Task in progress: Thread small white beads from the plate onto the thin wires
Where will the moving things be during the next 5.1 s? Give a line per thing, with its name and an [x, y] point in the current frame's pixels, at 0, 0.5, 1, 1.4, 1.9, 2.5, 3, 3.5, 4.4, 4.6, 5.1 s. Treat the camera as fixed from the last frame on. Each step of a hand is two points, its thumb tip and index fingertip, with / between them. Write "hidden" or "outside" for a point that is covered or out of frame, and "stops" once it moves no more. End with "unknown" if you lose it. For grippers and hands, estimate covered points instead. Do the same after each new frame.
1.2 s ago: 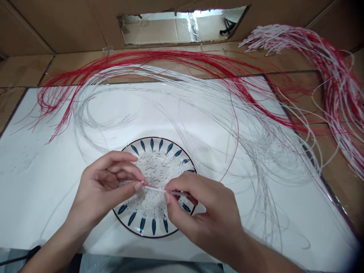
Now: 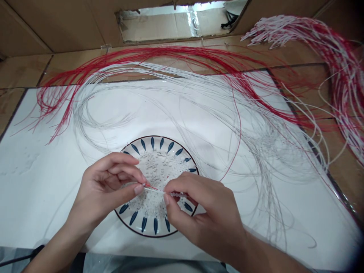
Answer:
left hand: [142, 184]/[136, 165] [143, 186]/[138, 166] [145, 198]/[145, 173] [142, 179]/[155, 164] [141, 180]/[156, 168] [141, 180]/[140, 161] [142, 181]/[139, 160] [143, 184]/[139, 161] [141, 187]/[140, 167] [139, 186]/[139, 169] [138, 190]/[145, 181]

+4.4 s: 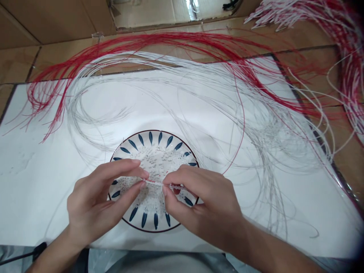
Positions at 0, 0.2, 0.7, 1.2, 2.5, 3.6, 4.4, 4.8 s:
left hand: [139, 184]/[137, 163] [138, 183]/[136, 165] [137, 186]/[143, 177] [140, 189]/[140, 176] [137, 183]/[141, 172] [143, 192]/[154, 181] [142, 185]/[141, 157] [142, 184]/[141, 157]
right hand: [171, 184]/[165, 191] [170, 184]/[165, 191] [170, 183]/[167, 190] [171, 183]/[166, 189] [170, 183]/[165, 189] [164, 188]/[162, 195] [166, 185]/[162, 190] [167, 185]/[162, 190]

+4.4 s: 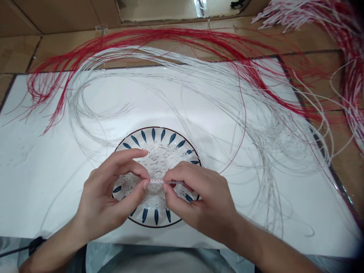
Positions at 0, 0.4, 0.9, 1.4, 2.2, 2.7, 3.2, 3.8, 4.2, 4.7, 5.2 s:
thin red and white wire pair with beads: [159, 181] [159, 181] [159, 180] [160, 180] [154, 182] [174, 161] [170, 166] [169, 168] [167, 175] [165, 182] [164, 183]
left hand: [144, 181]/[145, 152] [144, 179]/[145, 153] [144, 177]/[144, 153] [143, 175]/[141, 152] [147, 177]/[146, 152] [146, 184]/[152, 179] [151, 184]/[156, 186] [149, 181]/[154, 181] [142, 175]/[144, 173] [143, 180]/[143, 177] [145, 180]/[145, 177]
right hand: [168, 181]/[165, 186] [169, 182]/[164, 186] [168, 181]/[165, 185] [169, 181]/[165, 184] [161, 186]/[159, 187] [183, 165]/[180, 171] [180, 168]/[176, 174] [180, 171]/[176, 176] [178, 176]/[174, 181] [176, 184]/[173, 189] [176, 184]/[171, 189]

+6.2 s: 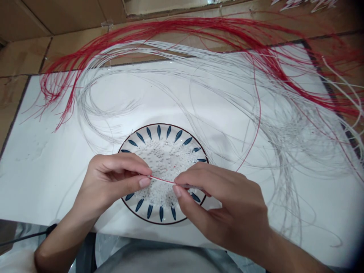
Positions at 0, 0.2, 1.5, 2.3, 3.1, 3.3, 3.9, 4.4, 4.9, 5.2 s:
left hand: [149, 179]/[151, 176] [150, 181]/[151, 175] [151, 177]/[169, 162] [148, 173]/[148, 155] [148, 177]/[142, 150] [148, 175]/[143, 150] [149, 179]/[145, 152] [149, 182]/[145, 154] [150, 183]/[146, 155] [154, 200]/[153, 162]

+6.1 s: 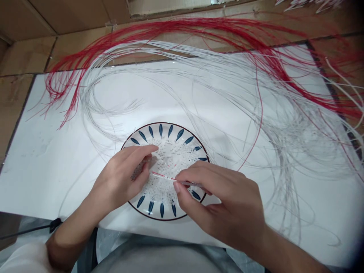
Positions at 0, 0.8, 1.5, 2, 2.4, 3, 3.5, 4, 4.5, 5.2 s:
left hand: [146, 166]/[159, 149] [151, 168]/[147, 145] [150, 171]/[145, 146] [150, 171]/[146, 147] [149, 172]/[144, 148] [151, 173]/[146, 151] [152, 177]/[148, 154] [153, 177]/[165, 154] [149, 161]/[163, 145] [149, 170]/[143, 143]

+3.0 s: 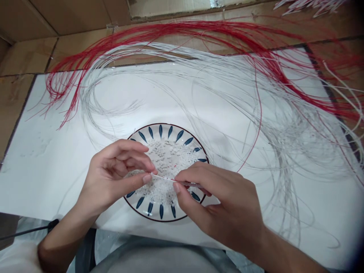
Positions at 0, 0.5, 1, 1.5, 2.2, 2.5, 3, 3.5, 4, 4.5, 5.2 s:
left hand: [151, 174]/[146, 152] [151, 177]/[148, 154] [152, 177]/[165, 154] [149, 161]/[163, 146] [149, 170]/[143, 143] [152, 174]/[145, 144] [151, 175]/[146, 146] [154, 177]/[148, 147] [158, 183]/[153, 154] [150, 164]/[164, 151] [151, 167]/[149, 146]

